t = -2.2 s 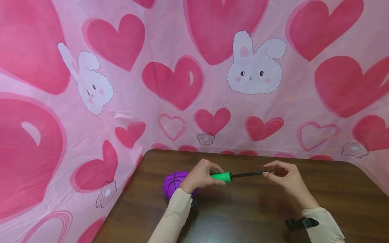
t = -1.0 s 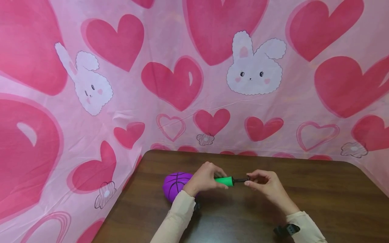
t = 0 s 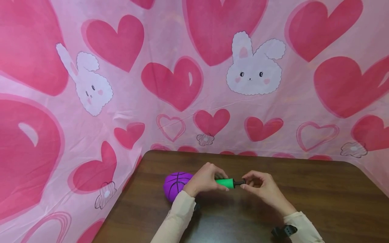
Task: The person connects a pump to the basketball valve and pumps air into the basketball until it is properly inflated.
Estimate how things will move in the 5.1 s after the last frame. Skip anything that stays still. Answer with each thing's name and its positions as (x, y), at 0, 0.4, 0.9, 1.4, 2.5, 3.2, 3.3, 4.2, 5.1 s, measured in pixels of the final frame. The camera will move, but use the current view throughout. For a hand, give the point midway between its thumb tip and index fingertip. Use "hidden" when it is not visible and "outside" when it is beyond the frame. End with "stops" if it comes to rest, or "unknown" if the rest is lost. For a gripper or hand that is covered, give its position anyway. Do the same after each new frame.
right hand: (243, 185) (247, 182) (262, 175) (262, 175) (242, 184) (242, 184) (242, 184) (263, 174) (251, 180)

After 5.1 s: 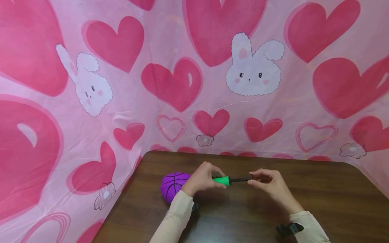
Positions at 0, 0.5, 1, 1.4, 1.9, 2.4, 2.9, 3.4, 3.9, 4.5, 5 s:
right hand: (250, 180) (241, 185) (240, 186) (241, 185) (259, 177) (261, 176) (252, 178) (241, 184) (240, 185) (245, 183) (260, 176)

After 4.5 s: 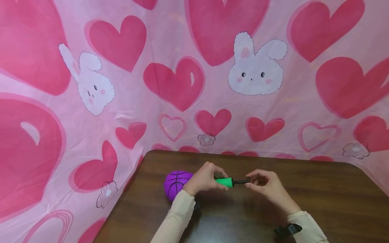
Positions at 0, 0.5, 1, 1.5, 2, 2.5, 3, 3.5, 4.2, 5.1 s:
right hand: (247, 183) (262, 176) (260, 176) (247, 181) (240, 186) (241, 186) (257, 178) (261, 176) (250, 179) (240, 185)

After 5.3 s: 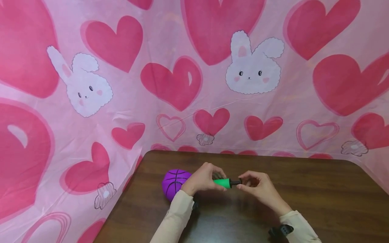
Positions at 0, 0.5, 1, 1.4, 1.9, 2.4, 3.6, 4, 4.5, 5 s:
right hand: (238, 184) (248, 181) (260, 174) (255, 176) (242, 181) (239, 184) (260, 174) (251, 177) (239, 184) (238, 184)

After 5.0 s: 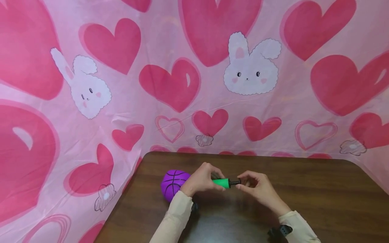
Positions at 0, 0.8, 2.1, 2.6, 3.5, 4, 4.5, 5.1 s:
right hand: (237, 185) (258, 175) (238, 183) (238, 184) (259, 174) (256, 174) (242, 180) (237, 184)

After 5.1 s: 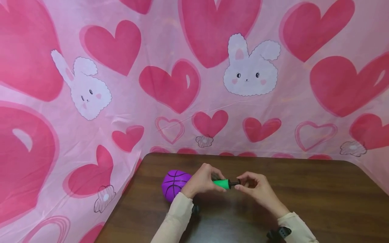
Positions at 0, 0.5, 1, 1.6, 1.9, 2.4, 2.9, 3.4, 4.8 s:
right hand: (236, 185) (242, 183) (258, 175) (253, 176) (245, 181) (237, 186) (238, 186) (252, 177) (258, 175)

